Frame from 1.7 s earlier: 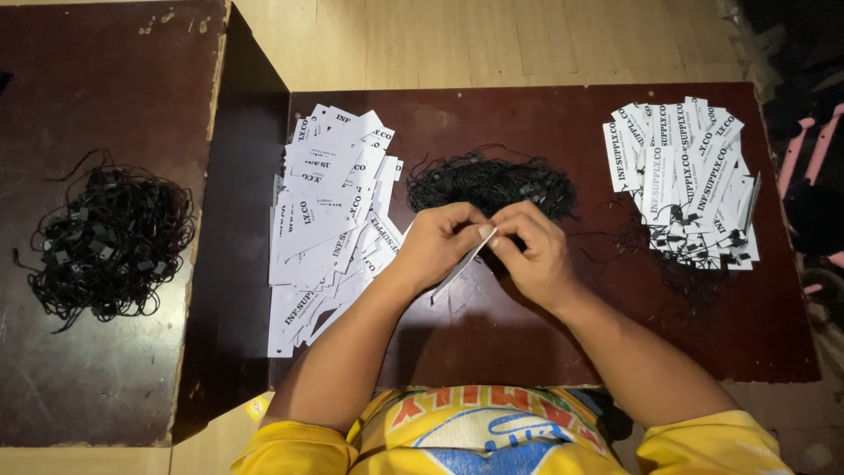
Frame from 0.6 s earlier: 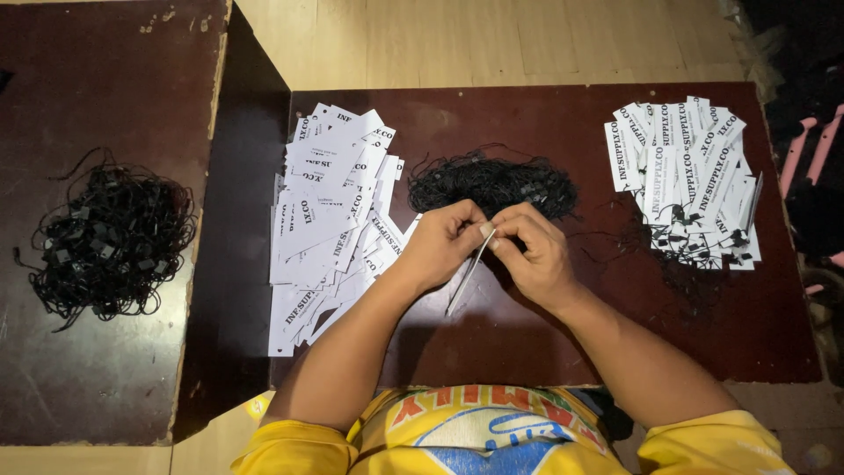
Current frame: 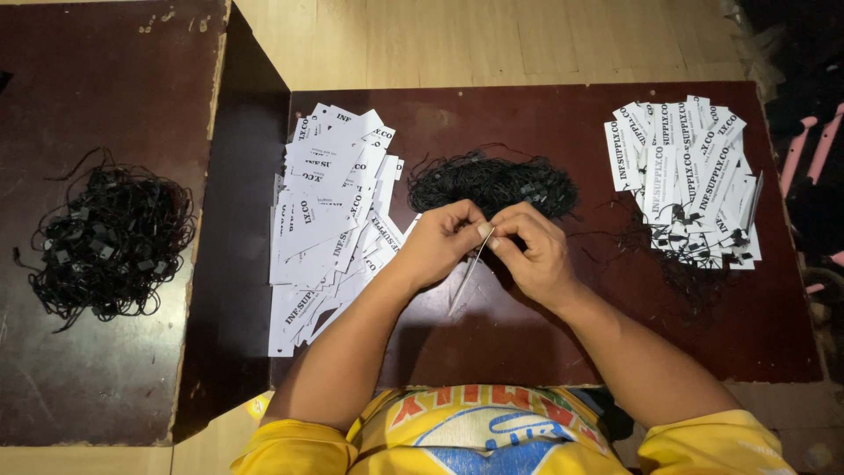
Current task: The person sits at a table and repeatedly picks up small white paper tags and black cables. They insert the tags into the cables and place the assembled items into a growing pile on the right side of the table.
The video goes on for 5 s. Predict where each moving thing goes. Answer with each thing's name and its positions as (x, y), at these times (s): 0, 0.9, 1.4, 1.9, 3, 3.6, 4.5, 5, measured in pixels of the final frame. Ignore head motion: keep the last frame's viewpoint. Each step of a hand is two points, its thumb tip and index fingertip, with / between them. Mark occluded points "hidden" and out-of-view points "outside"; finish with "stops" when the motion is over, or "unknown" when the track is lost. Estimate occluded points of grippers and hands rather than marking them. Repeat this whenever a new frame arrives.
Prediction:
white printed paper tag: (470, 272) (464, 274) (471, 293) (468, 337) (471, 294) (498, 263) (517, 238) (530, 231)
thin black cable: (489, 235) (488, 238) (493, 248) (489, 299) (476, 322) (498, 310) (516, 298) (528, 298)
left hand: (484, 231)/(485, 235) (483, 236)/(482, 242) (488, 240)/(486, 248) (489, 279)/(487, 285) (456, 283)/(462, 286) (489, 295)/(486, 286) (464, 284)/(467, 285) (442, 277)/(451, 284)
right hand: (491, 233)/(495, 240) (489, 238)/(493, 238) (497, 253)/(491, 239) (496, 314)/(485, 302) (498, 313)/(499, 316) (511, 293)/(511, 292) (525, 271)/(525, 267) (532, 265)/(534, 262)

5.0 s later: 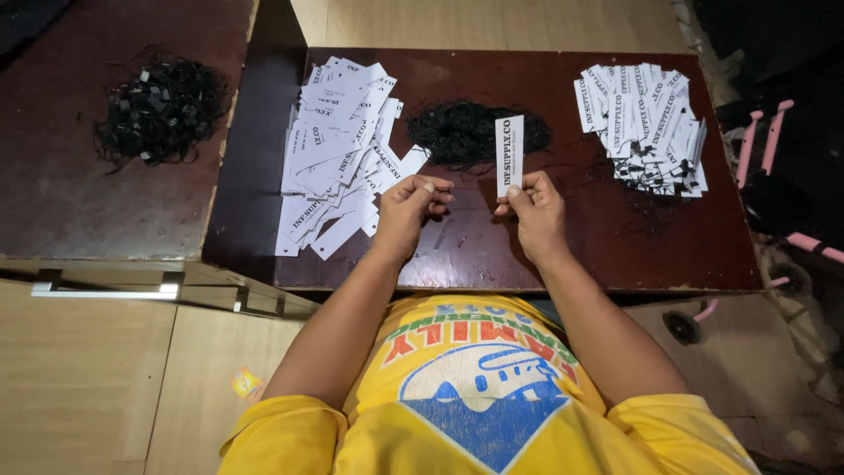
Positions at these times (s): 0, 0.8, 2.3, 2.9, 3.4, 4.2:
white printed paper tag: (509, 157) (505, 159) (538, 144) (535, 144) (557, 137) (656, 99)
thin black cable: (508, 220) (506, 224) (518, 209) (517, 209) (529, 200) hidden
left hand: (433, 187)/(440, 194) (430, 188)/(429, 199) (443, 195)/(447, 207) (456, 202)/(460, 210) (457, 206)/(457, 210) (459, 182)/(462, 169)
right hand: (511, 189)/(513, 186) (513, 189)/(514, 189) (527, 182)/(534, 177) (527, 179)/(531, 174) (545, 174)/(548, 170) (649, 135)/(660, 128)

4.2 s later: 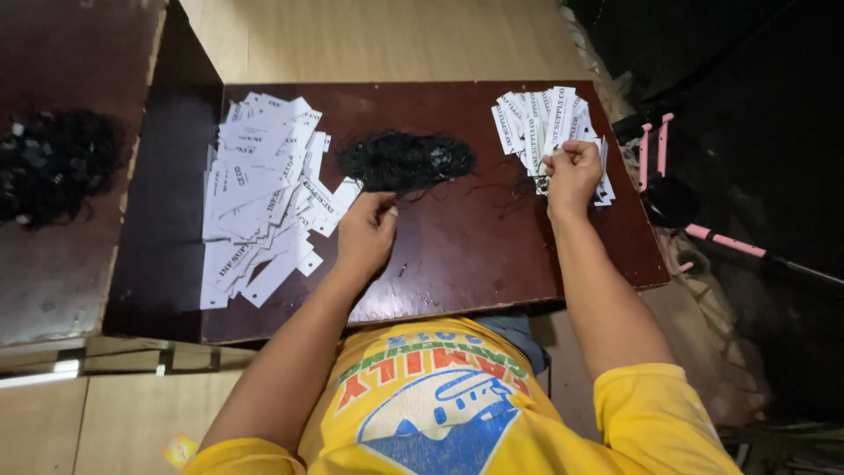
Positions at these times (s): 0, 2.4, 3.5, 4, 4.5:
left hand: (392, 210)/(394, 198) (386, 167)/(392, 157) (378, 168)/(382, 162) (385, 177)/(390, 172) (414, 195)/(412, 186)
right hand: (560, 153)/(568, 147) (407, 147)/(404, 156) (456, 175)/(458, 172) (449, 193)/(455, 193) (429, 166)/(436, 174)

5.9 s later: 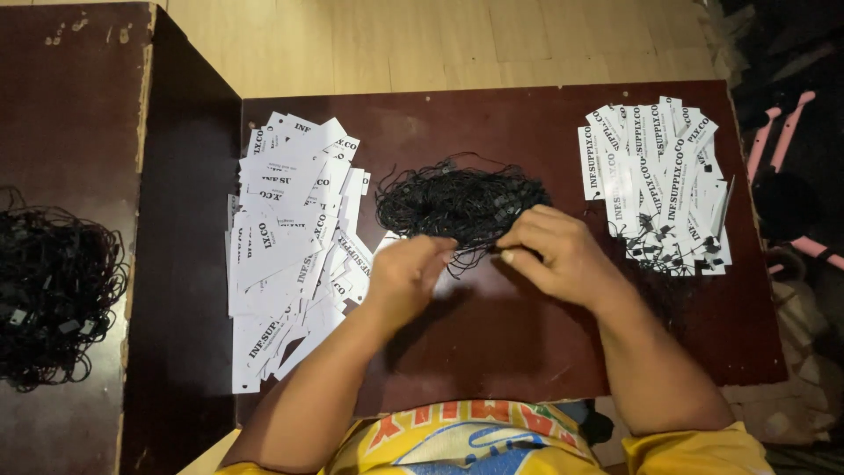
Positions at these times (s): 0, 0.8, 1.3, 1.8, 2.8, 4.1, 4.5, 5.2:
thin black cable: (477, 249) (468, 270) (465, 270) (461, 269) (450, 284) (456, 286) (457, 282) (456, 278)
left hand: (451, 251)/(456, 246) (462, 275)/(454, 265) (461, 279)/(462, 263) (461, 276)/(466, 256) (331, 236)/(316, 216) (292, 276)/(275, 259) (301, 273)/(298, 279) (319, 281)/(288, 258)
right hand: (502, 249)/(500, 250) (476, 268)/(475, 278) (466, 284)/(467, 281) (463, 276)/(462, 283) (451, 277)/(456, 280) (460, 276)/(465, 282) (461, 271)/(465, 277) (460, 269)/(465, 276)

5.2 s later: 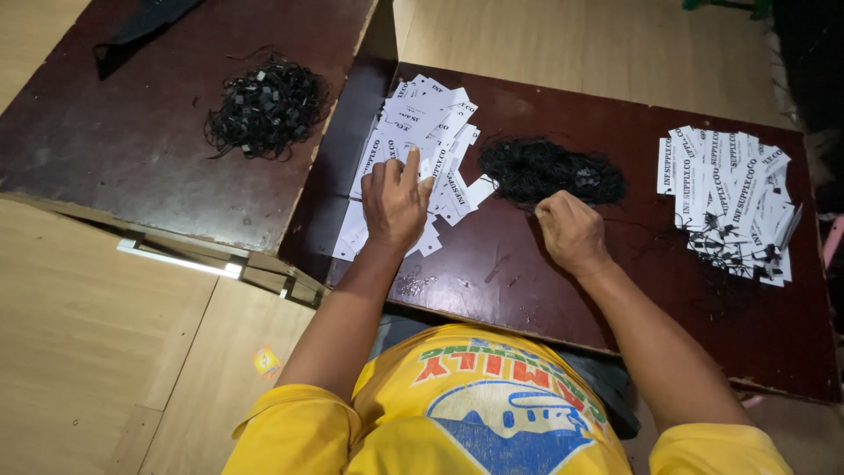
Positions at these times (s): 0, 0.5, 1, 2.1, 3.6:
thin black cable: (534, 214) (529, 218) (518, 212) (512, 223) (514, 214)
white printed paper tag: hidden (414, 193) (500, 225) (490, 251) (502, 253)
left hand: (431, 178)/(416, 152) (446, 175)/(444, 168) (503, 226)/(510, 203) (498, 219)/(511, 216) (510, 214)/(511, 218)
right hand: (540, 207)/(543, 213) (533, 212)/(535, 217) (523, 213)/(523, 215) (514, 221)/(518, 223) (516, 223)/(515, 209)

